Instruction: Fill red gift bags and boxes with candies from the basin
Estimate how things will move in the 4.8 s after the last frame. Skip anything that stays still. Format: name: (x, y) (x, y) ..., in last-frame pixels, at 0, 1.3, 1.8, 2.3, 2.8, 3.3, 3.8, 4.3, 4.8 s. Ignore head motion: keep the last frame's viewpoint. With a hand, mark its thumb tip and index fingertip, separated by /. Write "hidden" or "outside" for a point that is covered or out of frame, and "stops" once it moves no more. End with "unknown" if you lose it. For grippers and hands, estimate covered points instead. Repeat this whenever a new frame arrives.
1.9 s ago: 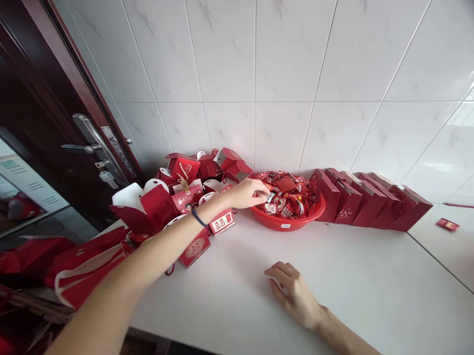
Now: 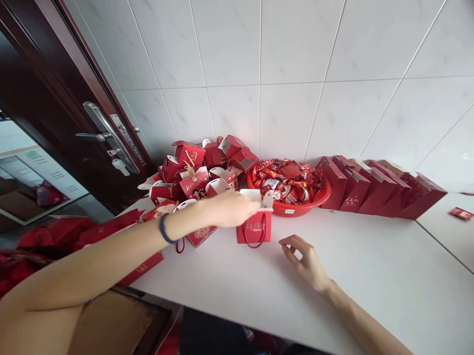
small red wrapped candy: hidden hidden hidden (275, 192) (265, 174) stops
right hand: (285, 246)/(279, 248) (290, 236)/(284, 225) (300, 232)/(291, 217) (305, 227)/(301, 215) (304, 195)/(298, 195) (287, 183)/(291, 187) (300, 170)/(303, 174) (288, 179)/(292, 176) (294, 178)/(299, 176)

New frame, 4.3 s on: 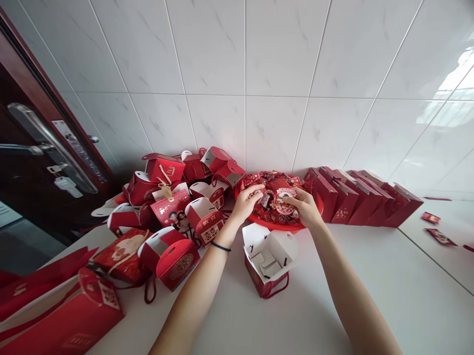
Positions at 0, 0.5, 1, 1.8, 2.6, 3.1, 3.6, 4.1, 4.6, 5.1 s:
round cartoon candy packet: (286, 198) (290, 198) (287, 199) (290, 207) hidden hidden hidden (302, 202) (307, 221) (315, 241)
small red wrapped candy: (258, 192) (257, 191) (256, 190) (250, 192) (247, 187) (257, 195) (250, 190) (249, 192) (266, 206) (262, 222)
red and white candy packet: hidden hidden hidden hidden (280, 204) (278, 209) (281, 209) (297, 208) (285, 215) (282, 234)
left hand: (262, 193)/(265, 186) (263, 192)/(262, 188) (264, 189)/(261, 190) (256, 186)/(253, 188) (254, 186)/(253, 180) (268, 198)/(267, 187) (260, 191)/(258, 186) (258, 192)/(258, 183) (275, 212)/(282, 188) (272, 230)/(280, 213)
right hand: (282, 197)/(285, 193) (288, 195)/(292, 192) (285, 193)/(287, 195) (284, 190)/(289, 203) (277, 195)/(274, 187) (271, 204)/(264, 198) (279, 188)/(275, 201) (302, 189)/(303, 192) (287, 196)/(288, 205) (282, 220)/(285, 226)

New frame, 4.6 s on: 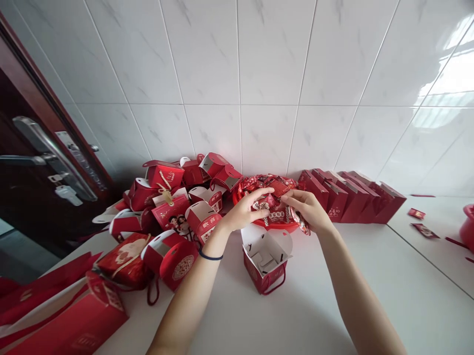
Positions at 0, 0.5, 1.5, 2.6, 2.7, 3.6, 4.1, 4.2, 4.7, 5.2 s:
round cartoon candy packet: (299, 219) (307, 236) (311, 234) (306, 252) (301, 251) (273, 212) stops
small red wrapped candy: (261, 205) (257, 220) (257, 220) (258, 260) stops
red and white candy packet: (278, 213) (276, 230) (281, 227) (267, 251) (263, 256) stops
left hand: (270, 212)/(276, 189) (268, 229)/(275, 213) (263, 227)/(271, 221) (251, 232)/(255, 225) (251, 233)/(254, 226) (263, 205)/(254, 219) (263, 206)/(258, 218) (263, 205)/(256, 219) (268, 217)/(248, 225) (267, 219)/(255, 225)
right hand: (280, 197)/(282, 205) (276, 218)/(280, 225) (281, 215)/(286, 224) (274, 243)/(275, 247) (271, 242)/(271, 244) (280, 202)/(282, 210) (284, 206)/(287, 216) (284, 206)/(287, 216) (285, 202)/(286, 211) (284, 203)/(287, 212)

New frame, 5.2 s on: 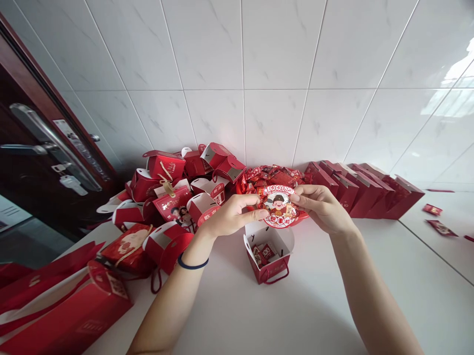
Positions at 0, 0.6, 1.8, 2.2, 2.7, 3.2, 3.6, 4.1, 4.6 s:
round cartoon candy packet: (279, 205) (277, 209) (278, 195) (279, 197) (280, 200) (279, 200) (280, 200) (276, 217) (265, 253)
left hand: (271, 212)/(258, 218) (268, 201)/(263, 211) (269, 203)/(261, 210) (269, 203)/(256, 211) (269, 207)/(252, 213) (271, 209)/(251, 215) (271, 210)/(262, 215) (259, 224)/(258, 220) (250, 236)/(252, 227)
right hand: (290, 196)/(292, 205) (288, 197)/(289, 207) (291, 190)/(296, 205) (291, 190)/(298, 203) (290, 191)/(294, 201) (289, 189)/(292, 198) (289, 188)/(293, 198) (278, 206)/(286, 216) (275, 225)/(273, 230)

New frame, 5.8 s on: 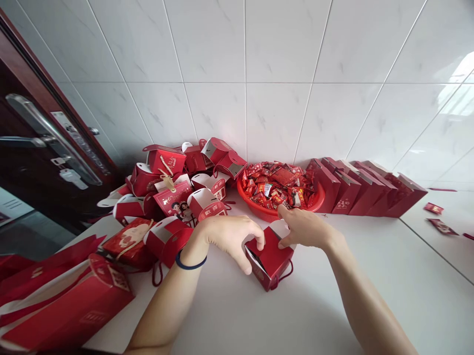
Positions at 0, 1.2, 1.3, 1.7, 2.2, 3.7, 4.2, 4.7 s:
red gift box with cord handles: (270, 258) (269, 260) (269, 261) (269, 261) (269, 260) (287, 256) (292, 257) (285, 254)
left hand: (248, 273)/(259, 254) (262, 256)/(262, 252) (262, 256)/(262, 252) (264, 257)/(259, 241) (268, 255)/(278, 237) (289, 249)/(279, 238) (292, 221)/(288, 219) (305, 227)/(307, 218)
right hand: (281, 245)/(281, 224) (281, 245)/(280, 227) (282, 245)/(281, 228) (281, 245)/(271, 238) (284, 251)/(269, 244) (329, 231)/(331, 235) (311, 232)/(308, 228) (288, 228)/(292, 234)

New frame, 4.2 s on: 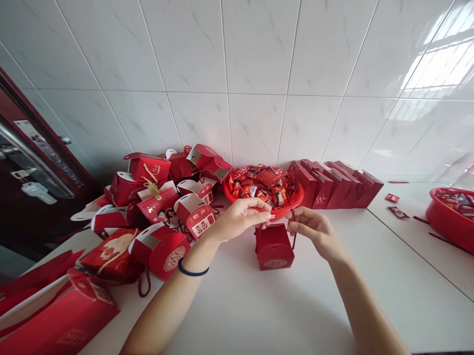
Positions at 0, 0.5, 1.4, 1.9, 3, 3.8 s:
red gift box with cord handles: (274, 248) (268, 245) (339, 228) (315, 212) stops
left hand: (273, 216)/(270, 215) (282, 218)/(284, 211) (281, 220)/(281, 222) (274, 215)/(274, 218) (266, 212)/(265, 212) (229, 184)/(229, 176)
right hand: (289, 224)/(288, 221) (271, 223)/(275, 229) (341, 202)/(343, 208) (319, 188)/(317, 195) (305, 208)/(325, 192) (325, 209)/(326, 204)

